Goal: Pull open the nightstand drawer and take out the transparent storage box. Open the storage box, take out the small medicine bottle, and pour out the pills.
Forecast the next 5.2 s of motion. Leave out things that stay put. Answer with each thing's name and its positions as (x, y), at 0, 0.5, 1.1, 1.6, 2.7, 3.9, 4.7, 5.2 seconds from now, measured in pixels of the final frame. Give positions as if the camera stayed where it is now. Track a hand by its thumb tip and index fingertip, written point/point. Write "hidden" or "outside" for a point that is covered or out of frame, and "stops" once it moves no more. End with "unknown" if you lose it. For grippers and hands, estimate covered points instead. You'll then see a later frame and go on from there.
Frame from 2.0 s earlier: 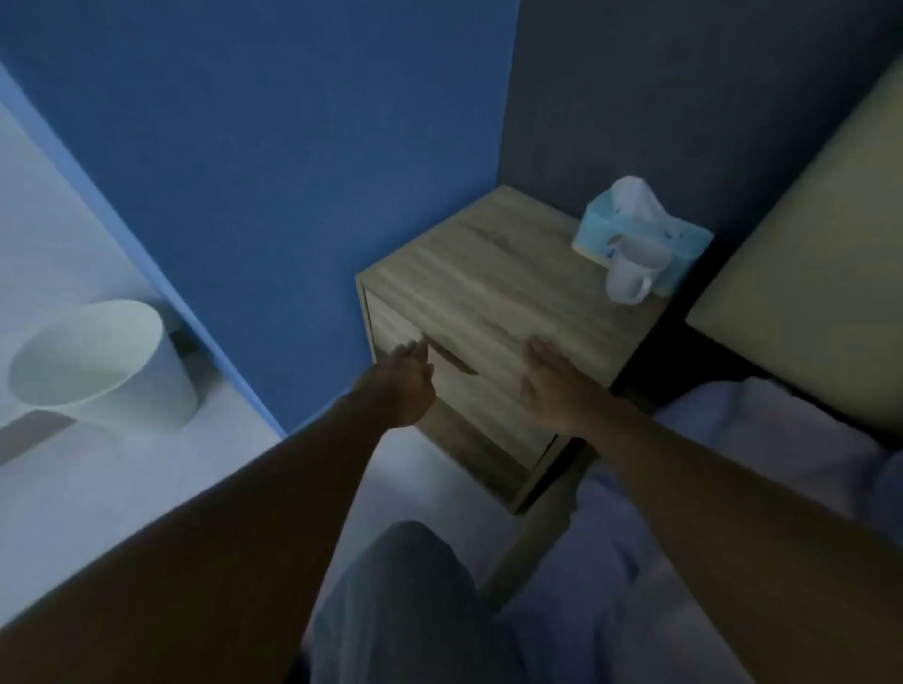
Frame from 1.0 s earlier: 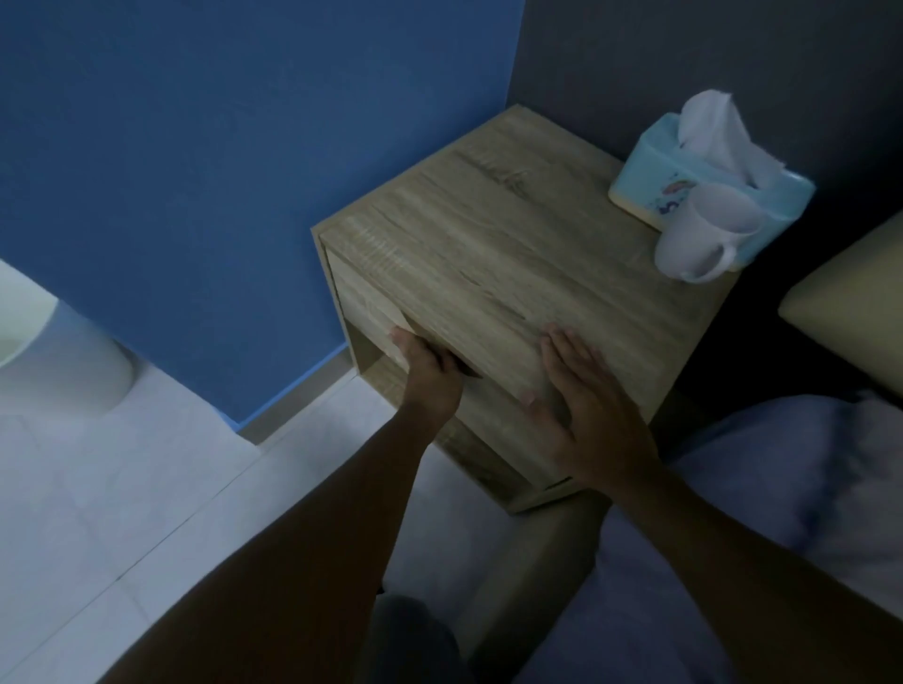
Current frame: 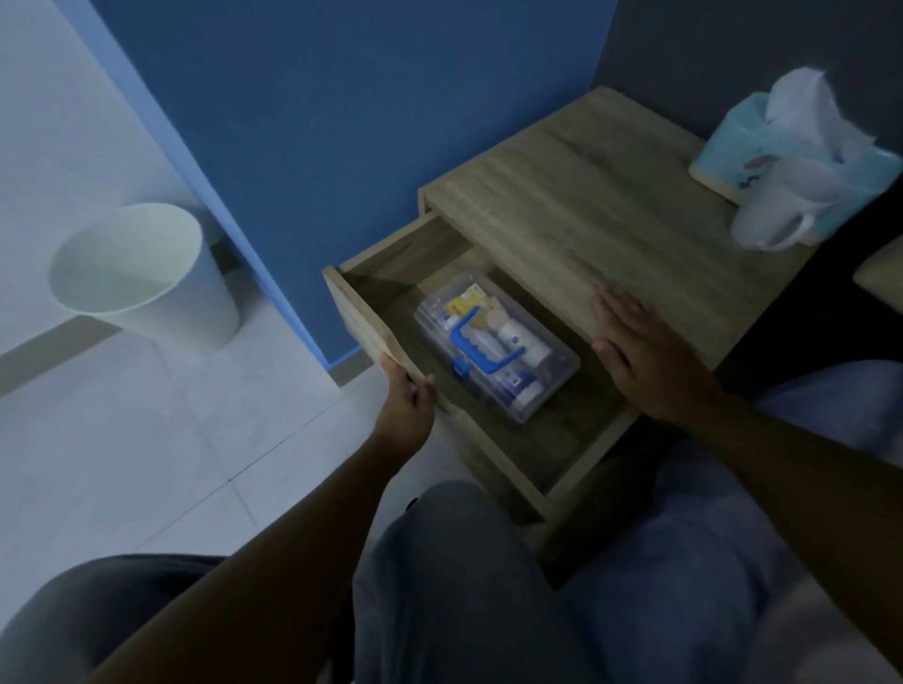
wooden nightstand drawer: (454, 395) (451, 396) (480, 377) stops
transparent storage box with blue handle: (497, 346) (497, 346) (486, 344) (473, 341) (519, 159) (529, 148) stops
left hand: (436, 373)/(393, 346) (437, 370)/(380, 317) (455, 312)/(436, 274) (436, 286)/(430, 295) (465, 89)/(475, 102) (493, 162)/(485, 189) (468, 212)/(467, 177) (502, 211)/(485, 140)
right hand: (600, 341)/(598, 302) (585, 380)/(580, 319) (505, 375)/(569, 343) (499, 376)/(561, 351) (587, 173)/(610, 159) (554, 190)/(580, 144) (545, 198)/(577, 148) (612, 108)/(590, 95)

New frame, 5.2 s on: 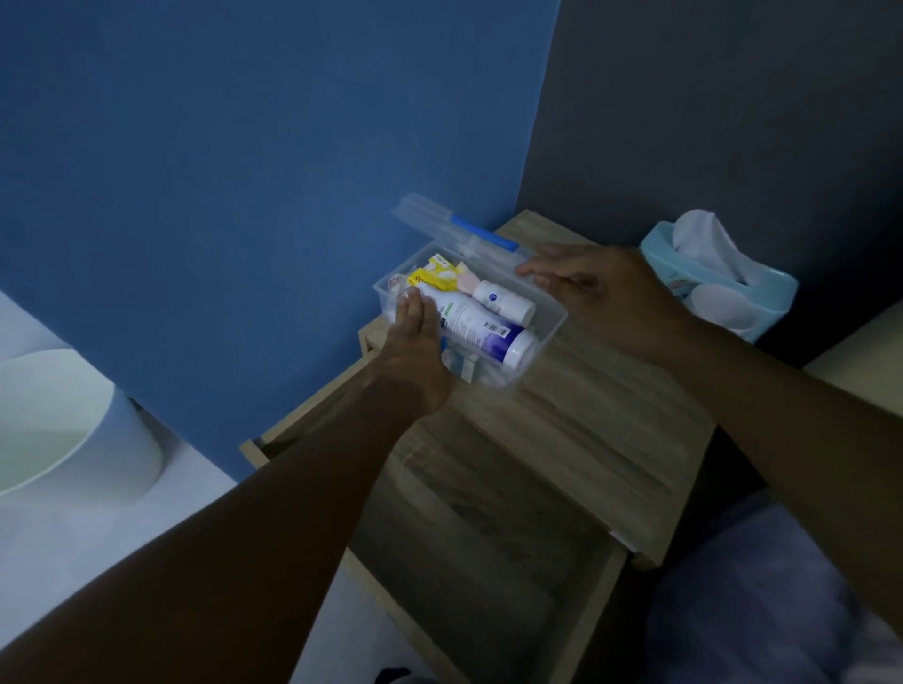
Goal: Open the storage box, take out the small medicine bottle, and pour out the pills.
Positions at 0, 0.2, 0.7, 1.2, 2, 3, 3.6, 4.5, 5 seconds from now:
small clear medicine bottle: hidden hidden hidden hidden (503, 276) (650, 388) (608, 414) (594, 424) (594, 429)
pink bottle cap: (467, 281) (467, 281) (467, 281) (459, 283) (493, 269) (733, 361) (655, 390) (644, 445) (635, 456)
left hand: (448, 362)/(423, 292) (442, 362)/(424, 293) (431, 365)/(426, 290) (432, 367)/(423, 294) (443, 371)/(422, 287) (643, 323)/(673, 347) (600, 363)/(637, 384) (616, 428)/(604, 405) (603, 426)/(599, 401)
right hand: (542, 277)/(519, 265) (543, 282)/(541, 236) (587, 277)/(628, 221) (455, 287)/(449, 271) (492, 279)/(489, 252) (691, 392)/(683, 272) (651, 401)/(652, 392) (634, 457)/(641, 435) (626, 468)/(634, 433)

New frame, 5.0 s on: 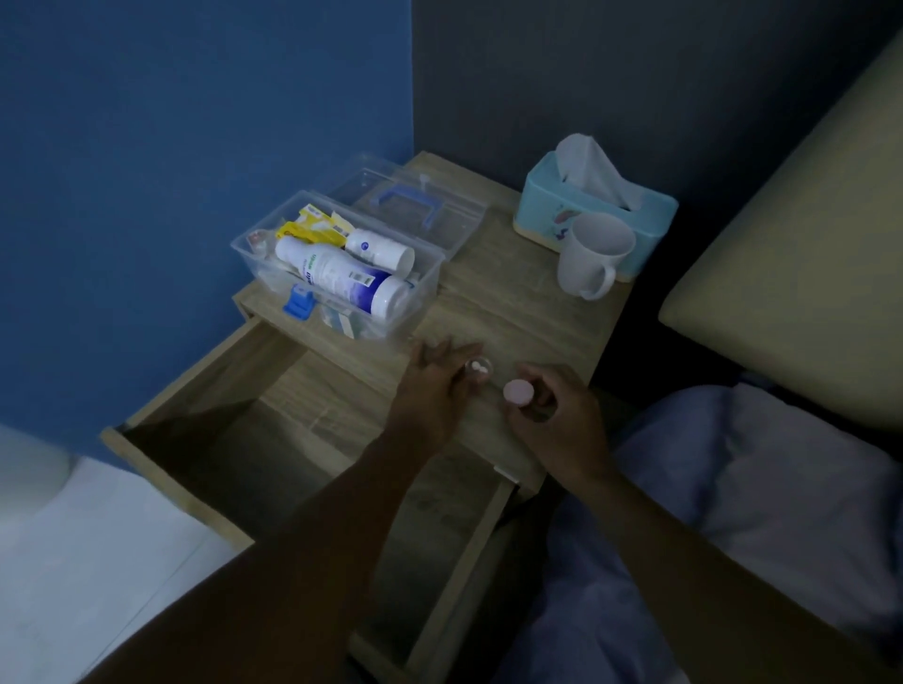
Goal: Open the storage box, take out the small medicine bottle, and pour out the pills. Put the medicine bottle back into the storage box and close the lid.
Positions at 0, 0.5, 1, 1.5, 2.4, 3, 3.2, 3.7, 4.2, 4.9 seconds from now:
transparent storage box with blue handle: (340, 267) (340, 267) (340, 267) (340, 267) (340, 267) (340, 267) (340, 267) (340, 267) (337, 264) (319, 261)
white mug: (594, 255) (594, 255) (594, 255) (594, 255) (573, 259) (540, 306) stops
left hand: (480, 367)/(480, 342) (484, 374)/(485, 349) (482, 365)/(477, 334) (457, 394)/(446, 349) (458, 396)/(447, 349) (456, 395)/(447, 345) (457, 394)/(446, 344) (378, 374)/(394, 352) (304, 312)/(288, 251) (306, 351)/(277, 267)
right hand: (508, 405)/(516, 371) (507, 402)/(517, 376) (517, 397)/(544, 348) (558, 349)/(570, 322) (551, 261)/(597, 220) (515, 317)/(558, 274) (514, 316)/(555, 270) (465, 292)/(497, 223) (438, 217)/(455, 235) (388, 195)/(412, 188)

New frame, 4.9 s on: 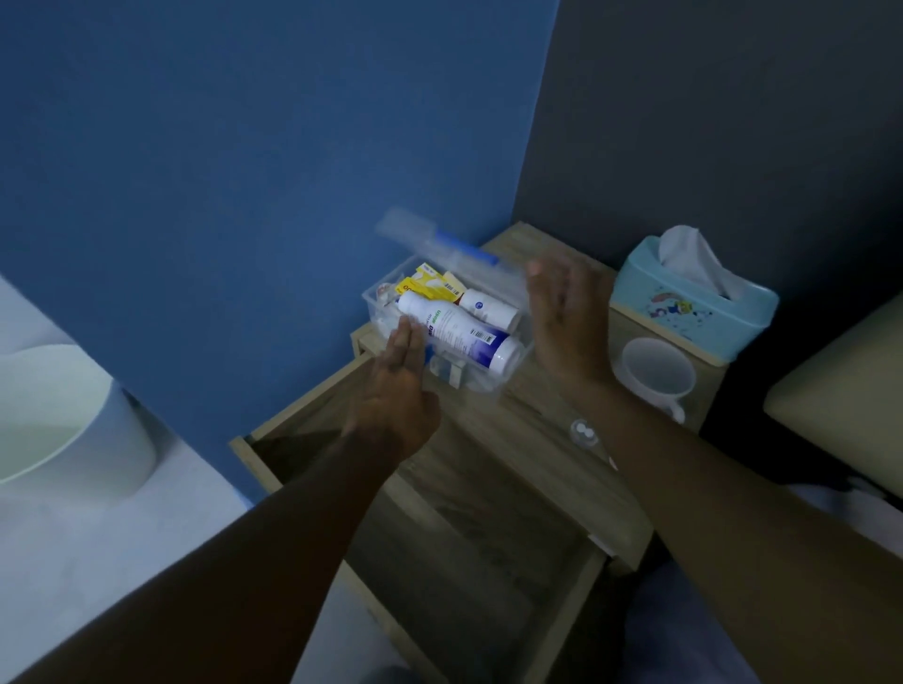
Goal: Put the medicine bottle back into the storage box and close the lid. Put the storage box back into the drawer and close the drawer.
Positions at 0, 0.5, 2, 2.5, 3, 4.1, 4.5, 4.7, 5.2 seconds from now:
transparent storage box with blue handle: (453, 316) (451, 315) (455, 316) (457, 313) (455, 324) (406, 525) (426, 516) (428, 515) (428, 541)
left hand: (427, 394)/(414, 316) (424, 377)/(393, 335) (416, 353)/(403, 320) (400, 263)/(374, 255) (401, 283)/(386, 286) (373, 447)/(347, 440) (387, 456)/(373, 444) (389, 456)/(376, 442) (373, 497)/(374, 463)
right hand: (533, 269)/(545, 263) (485, 354)/(488, 325) (487, 353)/(489, 326) (519, 322)/(542, 314) (521, 339)/(523, 328) (475, 538)/(484, 516) (485, 540)/(492, 520) (484, 542)/(492, 522) (476, 563)/(492, 524)

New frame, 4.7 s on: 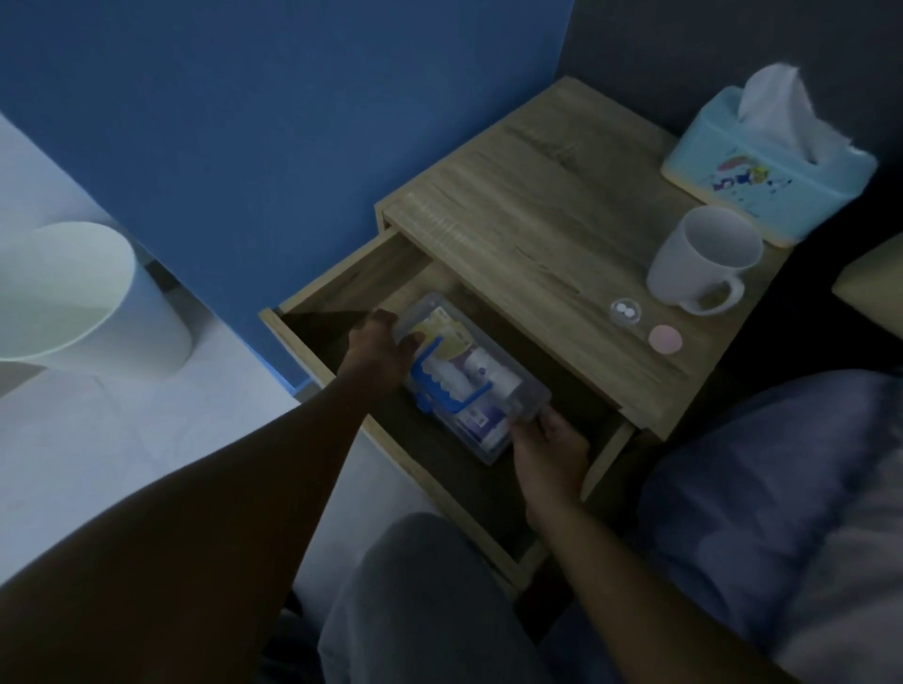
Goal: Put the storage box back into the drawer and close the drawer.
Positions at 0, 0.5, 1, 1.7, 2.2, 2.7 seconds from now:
wooden nightstand drawer: (430, 437) (430, 437) (425, 426) (438, 418) (485, 359) (497, 350)
transparent storage box with blue handle: (463, 378) (468, 397) (464, 432) (464, 432) (464, 432) hidden
left hand: (418, 332)/(403, 320) (403, 369)/(403, 337) (372, 420)/(328, 386) (414, 396)/(387, 368) (481, 333)/(448, 316) (501, 317)/(459, 300)
right hand: (512, 415)/(521, 397) (505, 431)/(522, 398) (584, 410)/(595, 351) (614, 409)/(607, 366) (603, 394)/(604, 360) (609, 396)/(607, 359)

